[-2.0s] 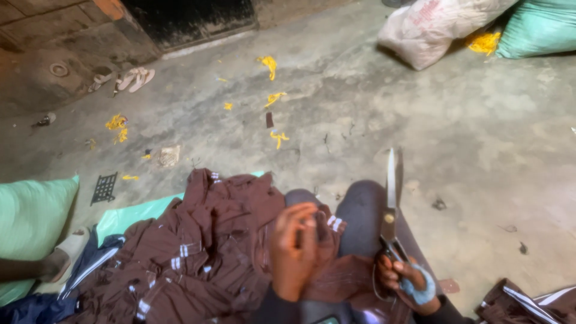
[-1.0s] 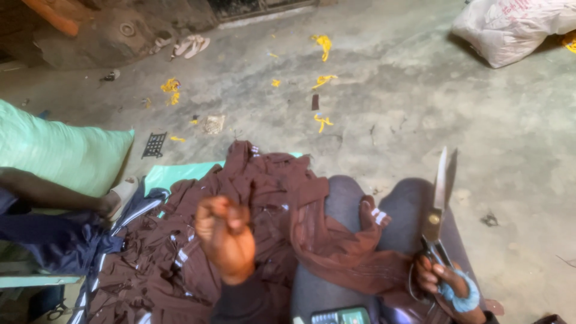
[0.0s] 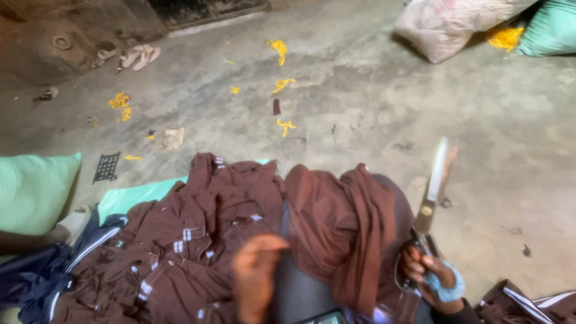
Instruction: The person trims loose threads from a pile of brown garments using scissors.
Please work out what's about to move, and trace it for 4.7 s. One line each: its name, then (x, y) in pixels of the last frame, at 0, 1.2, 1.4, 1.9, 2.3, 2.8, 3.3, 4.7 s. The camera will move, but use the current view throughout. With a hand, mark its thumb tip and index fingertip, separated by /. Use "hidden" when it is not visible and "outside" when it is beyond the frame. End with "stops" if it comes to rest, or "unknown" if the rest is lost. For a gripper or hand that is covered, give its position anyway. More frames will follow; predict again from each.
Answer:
large metal scissors: (427, 211) (414, 215) (409, 215) (402, 218) (407, 225) (473, 215) (510, 206) (393, 161)
brown garment with white-striped cuffs: (347, 229) (350, 229) (346, 229) (347, 231) (344, 230) (359, 20) (357, 226) (360, 243)
left hand: (271, 246)/(276, 246) (331, 238)/(331, 230) (328, 235)/(327, 232) (180, 208)/(175, 202) (304, 175)/(298, 189) (353, 19)/outside (335, 294)/(340, 294) (298, 213)/(301, 198)
right hand: (427, 259)/(417, 258) (414, 261)/(407, 260) (411, 262)/(404, 262) (402, 264)/(401, 265) (413, 275)/(406, 272) (471, 274)/(453, 269) (495, 273)/(475, 263) (389, 192)/(387, 200)

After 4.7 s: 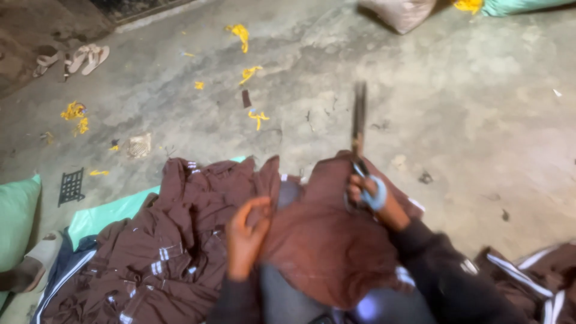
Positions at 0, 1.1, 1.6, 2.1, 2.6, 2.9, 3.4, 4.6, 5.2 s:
large metal scissors: (357, 148) (385, 176) (386, 171) (385, 170) (387, 173) stops
brown garment with white-striped cuffs: (333, 243) (331, 225) (320, 237) (325, 235) (331, 252) stops
black keypad mobile phone: outside outside outside outside outside outside outside outside (277, 323)
left hand: (265, 222)/(267, 205) (227, 185)/(218, 172) (228, 190)/(231, 172) (271, 229)/(261, 198) (293, 277)/(284, 253) outside/(290, 323) outside/(281, 305) outside/(293, 296) outside/(297, 295)
right hand: (358, 181)/(357, 189) (387, 201)/(384, 206) (388, 200)/(383, 204) (386, 201)/(382, 207) (387, 202)/(386, 209) stops

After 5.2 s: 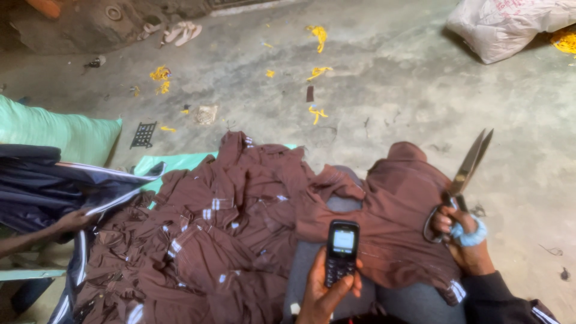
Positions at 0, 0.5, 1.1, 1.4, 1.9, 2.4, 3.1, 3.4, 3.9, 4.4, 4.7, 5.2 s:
large metal scissors: (459, 182) (460, 181) (460, 182) (460, 182) (460, 182) (470, 187) (470, 186) (470, 184) (469, 183) (470, 189) (480, 194) outside
brown garment with white-striped cuffs: (392, 223) (392, 223) (392, 223) (392, 223) (392, 223) (401, 223) (402, 231) (401, 227) (398, 229) (398, 229) (414, 224) (465, 191)
black keypad mobile phone: (341, 254) (344, 254) (344, 254) (344, 256) (339, 308) (355, 306) stops
left hand: (351, 277)/(349, 253) (353, 278)/(351, 254) (353, 278)/(351, 252) (346, 271)/(348, 251) (346, 288)/(331, 262) (361, 178)/(357, 169) (331, 254)/(342, 243) (368, 246)/(363, 226) (333, 222)/(335, 207) (322, 203)/(324, 200) (372, 203)/(374, 182) (472, 163)/(476, 159)
right hand: (452, 211)/(447, 214) (453, 211)/(447, 215) (453, 211)/(447, 215) (453, 212)/(448, 214) (453, 211)/(448, 216) (462, 218)/(456, 222) (463, 217)/(458, 220) (463, 214)/(458, 218) (463, 214)/(457, 218) (464, 217)/(460, 222) (470, 230)/(465, 235) outside

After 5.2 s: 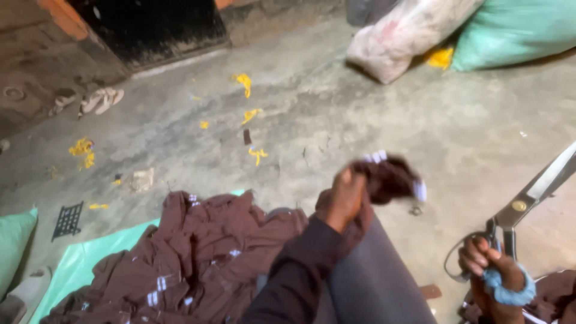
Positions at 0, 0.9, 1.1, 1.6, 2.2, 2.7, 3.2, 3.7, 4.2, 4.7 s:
large metal scissors: (518, 206) (414, 188) (356, 188) (365, 194) (369, 192) (369, 194) (424, 175) (371, 194) stops
brown garment with white-striped cuffs: (364, 198) (292, 253) (281, 262) (301, 236) (321, 225) (300, 234) (310, 226) (309, 221) (308, 255) (308, 247)
right hand: (492, 248)/(484, 252) (410, 238)/(403, 237) (359, 227)/(362, 235) (363, 221)/(360, 225) (365, 224)/(361, 227) (363, 224)/(362, 229) (405, 223)/(397, 220) (362, 228)/(357, 229) stops

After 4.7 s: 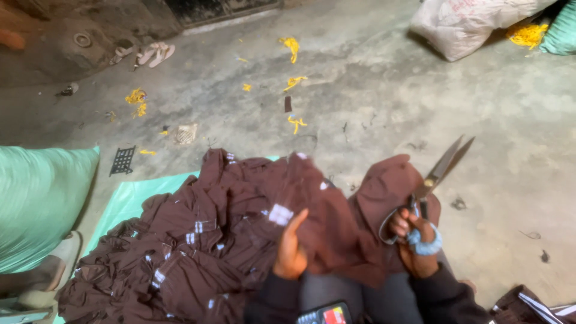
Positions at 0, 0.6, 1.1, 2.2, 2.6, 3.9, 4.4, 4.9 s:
large metal scissors: (427, 184) (400, 186) (400, 188) (404, 191) (401, 189) (400, 186) (368, 268) (406, 214)
brown garment with white-striped cuffs: (347, 225) (335, 229) (346, 223) (352, 219) (350, 227) (355, 228) (351, 231) (358, 233)
left hand: (305, 227)/(310, 213) (249, 257)/(253, 248) (311, 214)/(307, 206) (330, 242)/(333, 229) (340, 264)/(332, 260) (327, 232)/(330, 214) (268, 187)/(272, 183) (160, 227)/(141, 220)
right hand: (411, 217)/(405, 218) (396, 226)/(394, 226) (395, 227)/(389, 228) (393, 226)/(390, 231) (390, 225)/(391, 232) (391, 224)/(389, 229) (397, 272)/(391, 281) (420, 266)/(409, 264)

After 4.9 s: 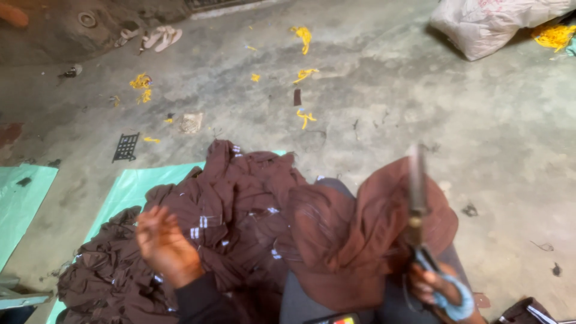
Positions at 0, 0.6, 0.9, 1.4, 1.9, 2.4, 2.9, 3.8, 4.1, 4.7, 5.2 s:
large metal scissors: (416, 221) (491, 237) (476, 248) (465, 210) (462, 208) (462, 208) (434, 235) (437, 201) (442, 204) (533, 213) (522, 227)
brown garment with white-striped cuffs: (364, 238) (373, 223) (384, 234) (379, 249) (387, 241) (387, 237) (387, 241) (388, 238) (386, 242) (372, 237) (370, 243)
left hand: (161, 228)/(142, 221) (334, 192)/(322, 170) (392, 229)/(399, 204) (391, 256)/(391, 237) (388, 172)/(386, 174) (435, 178)/(435, 178) (422, 157)/(423, 159) (404, 153)/(408, 154) (360, 149)/(361, 150) (414, 256)/(428, 246) (435, 268)/(433, 247)
right hand: (430, 276)/(417, 273) (504, 297)/(472, 287) (483, 303)/(459, 292) (451, 253)/(438, 248) (450, 249)/(436, 244) (448, 249)/(435, 245) (450, 278)/(433, 282) (451, 234)/(436, 240) (452, 239)/(440, 248) (528, 277)/(502, 276) (515, 288)/(494, 286)

